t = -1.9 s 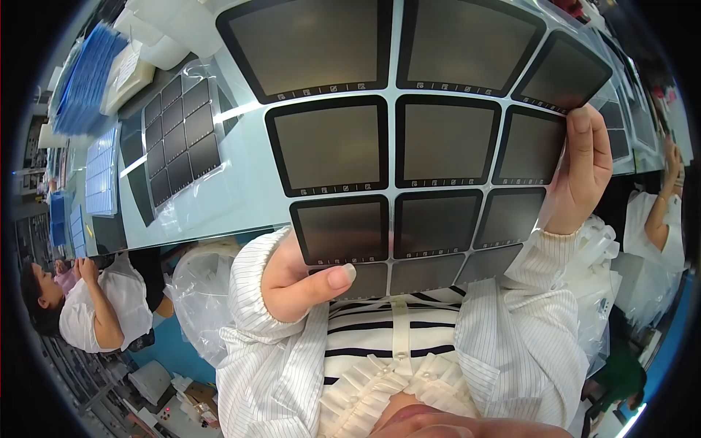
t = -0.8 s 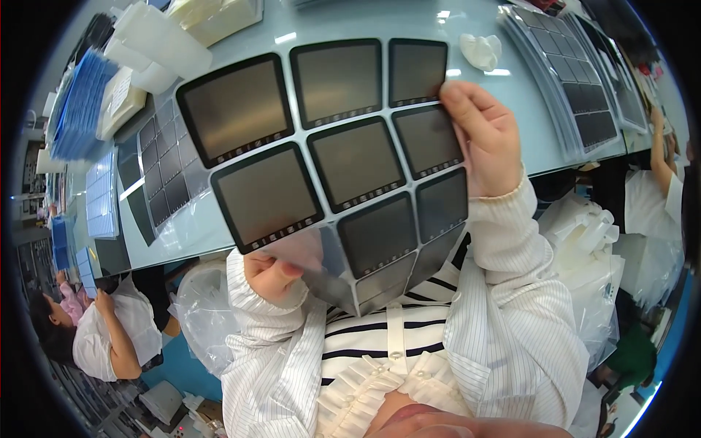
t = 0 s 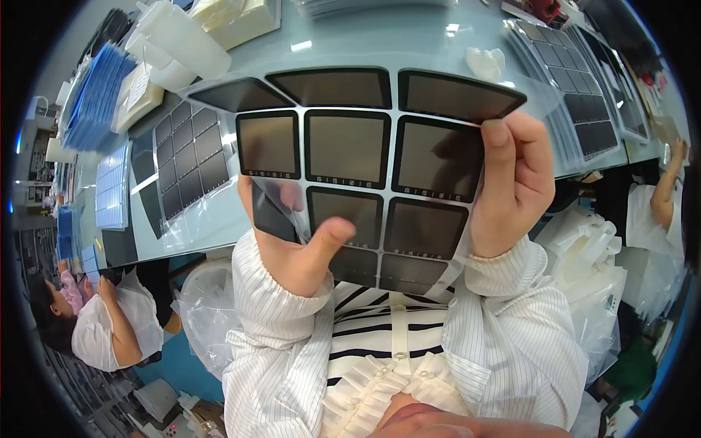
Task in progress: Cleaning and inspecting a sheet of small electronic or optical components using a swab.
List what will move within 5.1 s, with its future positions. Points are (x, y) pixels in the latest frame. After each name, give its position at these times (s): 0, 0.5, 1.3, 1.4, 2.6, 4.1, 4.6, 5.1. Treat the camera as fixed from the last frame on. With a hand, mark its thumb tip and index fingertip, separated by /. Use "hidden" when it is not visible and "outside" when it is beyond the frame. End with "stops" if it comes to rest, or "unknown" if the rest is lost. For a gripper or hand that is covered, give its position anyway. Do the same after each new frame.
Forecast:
large clear sheet of dark panels: (345, 197) (359, 209) (378, 225) (377, 225) (394, 197) (393, 140) (385, 144) (364, 147)
dark rectangular panel: (272, 214) (276, 210) (318, 222) (317, 222) (327, 240) (291, 228) (283, 219) (230, 230)
dark rectangular panel: (345, 217) (357, 217) (344, 225) (343, 225) (344, 241) (306, 223) hidden hidden
dark rectangular panel: hidden hidden hidden hidden hidden hidden (350, 233) (316, 259)
dark rectangular panel: hidden hidden hidden hidden hidden (398, 188) (392, 189) (369, 210)
left hand: (338, 212)/(254, 156) (286, 190)/(267, 153) (398, 243)/(314, 180) (399, 243)/(315, 181) (355, 266)/(336, 213) (264, 206)/(332, 211) (323, 214)/(313, 194) (266, 224)/(250, 175)
right hand: (496, 126)/(488, 112) (466, 180)/(410, 150) (405, 237)/(383, 208) (406, 239)/(384, 211) (409, 231)/(389, 194) (471, 105)/(453, 71) (482, 86)/(445, 78) (481, 94)/(469, 82)

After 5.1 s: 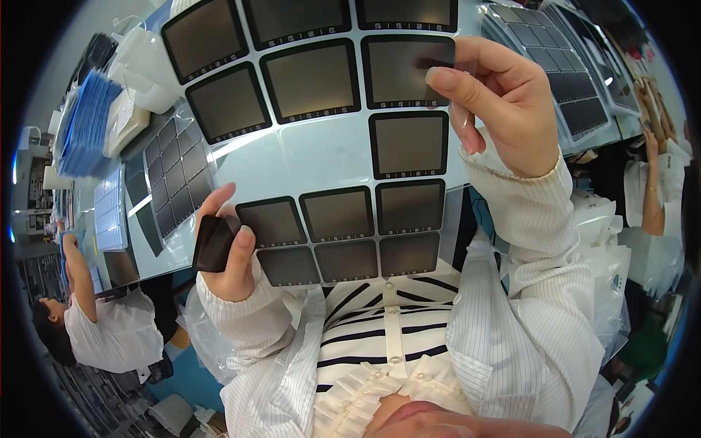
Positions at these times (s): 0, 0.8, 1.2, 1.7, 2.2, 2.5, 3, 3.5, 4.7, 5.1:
large clear sheet of dark panels: (326, 151) (340, 110) (361, 106) (373, 103) (422, 86) (438, 51) (345, 79) (287, 105) (398, 53) (348, 101)
dark rectangular panel: (214, 243) (219, 244) (227, 251) (231, 256) (228, 244) (229, 219) (252, 263) hidden (214, 224) (229, 237)
dark rectangular panel: (289, 266) (291, 238) (306, 242) (310, 244) (338, 228) (334, 195) (285, 252) (239, 272) (220, 221) hidden
dark rectangular panel: (337, 214) (350, 181) (369, 179) (381, 177) (417, 162) (425, 130) (358, 174) (298, 188) (388, 134) (353, 171)
left hand: (245, 236)/(228, 189) (244, 228)/(224, 185) (264, 239)/(244, 191) (272, 243)/(248, 189) (249, 240)/(221, 165) (220, 210)/(232, 169) (280, 252)/(295, 248) (223, 264)/(246, 256) (202, 212)/(219, 178) (248, 231)/(258, 216)
right hand: (439, 82)/(428, 71) (479, 20)/(464, 15) (500, 18)/(499, 34) (511, 25)/(495, 20) (559, 45)/(542, 9) (578, 32)/outside outside (424, 7)/outside (546, 4)/outside (494, 7)/(457, 6)

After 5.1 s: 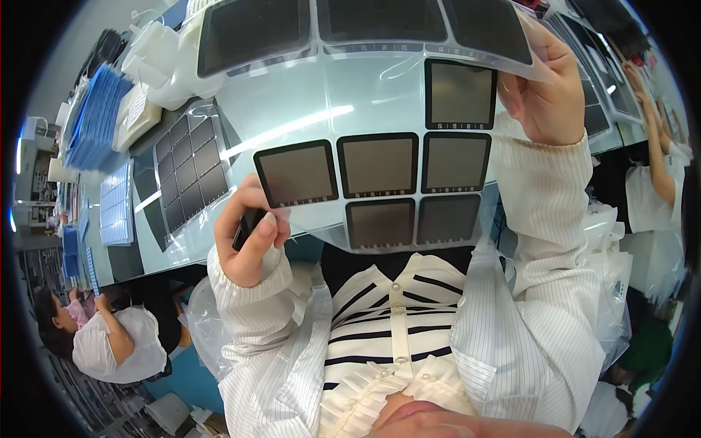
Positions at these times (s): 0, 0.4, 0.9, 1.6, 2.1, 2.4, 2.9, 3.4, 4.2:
large clear sheet of dark panels: (375, 99) (353, 100) (345, 103) (360, 141) (359, 150) (361, 161) (366, 169) stops
dark rectangular panel: (248, 228) (232, 248) (245, 257) (262, 263) (263, 273) (269, 275) (269, 280) (265, 274) (277, 268)
dark rectangular panel: (378, 164) (361, 168) (351, 167) (365, 190) (364, 203) (364, 213) (371, 220) (371, 218) (377, 209)
left hand: (267, 223)/(277, 209) (254, 232)/(257, 227) (239, 224)/(252, 249) (267, 232)/(267, 257) (269, 241)/(266, 267) (274, 248)/(269, 271) (279, 257)/(279, 282) (282, 257)/(284, 283) (299, 254)/(296, 277)
right hand: (507, 19)/(474, 17) (493, 14)/(453, 9) (458, 18)/(432, 18) (428, 79)/(410, 67) (431, 74)/(423, 81) (435, 82)/(430, 89) (440, 87)/(432, 90) (437, 92)/(427, 91) (434, 86)/(420, 94)

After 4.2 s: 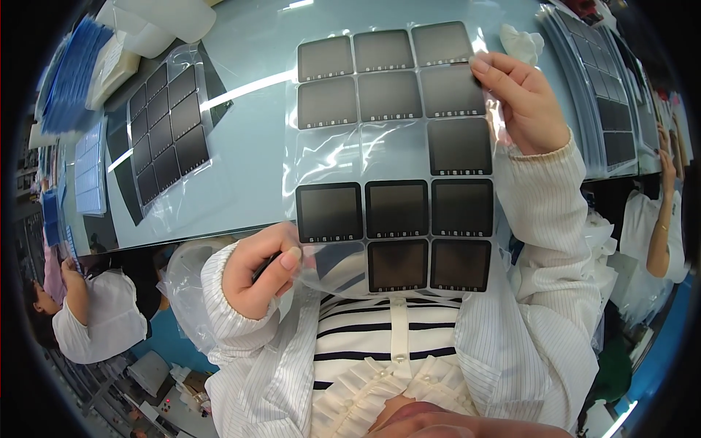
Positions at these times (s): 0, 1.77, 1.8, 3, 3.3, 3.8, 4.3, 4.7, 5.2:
large clear sheet of dark panels: (392, 150) (357, 178) (356, 180) (388, 129) (385, 161) (389, 167) (384, 158) (382, 144) (381, 79)
dark rectangular panel: (265, 266) (309, 236) (308, 237) (235, 249) hidden hidden hidden hidden hidden
dark rectangular panel: (396, 208) (341, 208) (340, 209) (241, 247) hidden hidden hidden hidden hidden
left hand: (292, 252)/(288, 277) (330, 218)/(323, 212) (326, 217)/(320, 213) (243, 258)/(238, 251) (230, 229)/(223, 223) (206, 186)/(198, 181) (185, 185)/(176, 183) (169, 207)/(159, 210) (155, 245)/(148, 254)
right hand: (486, 67)/(463, 70) (410, 234)/(381, 207) (410, 234)/(382, 210) (428, 205)/(423, 152) (435, 240)/(417, 216) (432, 225)/(425, 261) (424, 231)/(422, 265) (441, 203)/(439, 163) (454, 111)/(470, 56)

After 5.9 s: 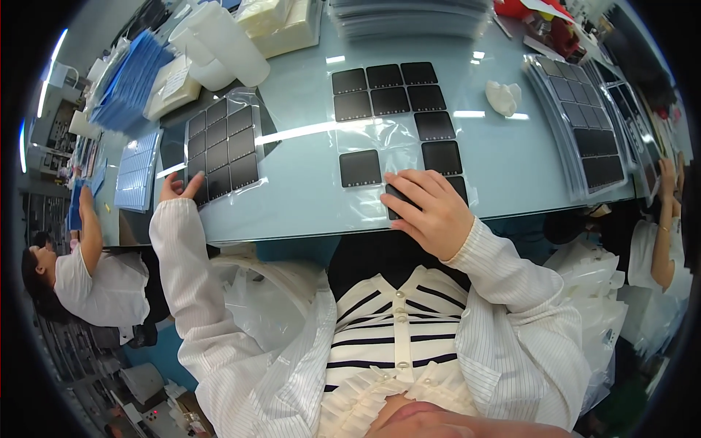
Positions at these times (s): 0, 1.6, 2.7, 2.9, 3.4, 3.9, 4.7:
smaller clear sheet of dark panels: (221, 148) (333, 270) (327, 289) (322, 284) (310, 286) (321, 299) (322, 292)
dark rectangular panel: hidden (365, 253) (378, 304) (403, 288) (391, 196) (367, 206) (363, 204)
dark rectangular panel: hidden (309, 242) (329, 284) (325, 276) (306, 286) (326, 296) (325, 287)
left hand: (199, 176)/(176, 173) (298, 308)/(313, 276) (307, 323)/(327, 311) (295, 315)/(310, 299) (284, 319)/(296, 305) (300, 327)/(315, 309) (302, 323)/(316, 304)
right hand: (398, 225)/(391, 199) (357, 268)/(348, 233) (396, 329)/(354, 284) (424, 322)/(376, 269) (390, 225)/(374, 169) (373, 227)/(372, 201) (377, 233)/(372, 207)

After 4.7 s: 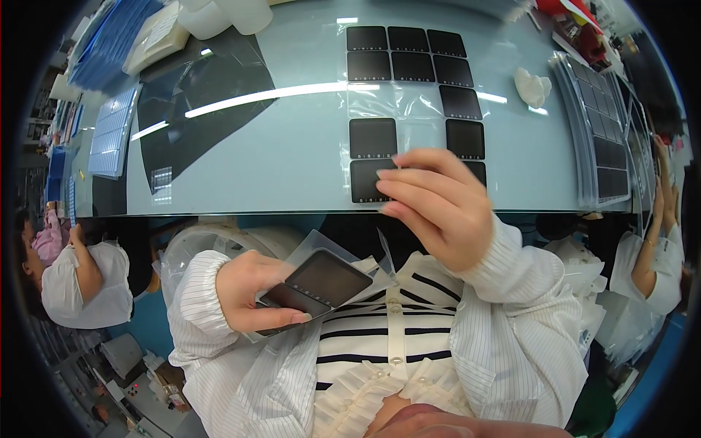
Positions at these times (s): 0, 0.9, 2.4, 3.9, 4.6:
smaller clear sheet of dark panels: (323, 285) (338, 330) (347, 268) (341, 275) (340, 264)
dark rectangular panel: (328, 279) (358, 322) (425, 145) (422, 137) (422, 137)
left hand: (298, 318)/(314, 296) (320, 350)/(332, 341) (299, 303)/(338, 292) (294, 315)/(327, 300) (305, 301)/(312, 278)
right hand: (391, 217)/(390, 188) (364, 350)/(343, 303) (434, 175)/(436, 147) (400, 213)/(398, 170) (377, 250)/(364, 208)

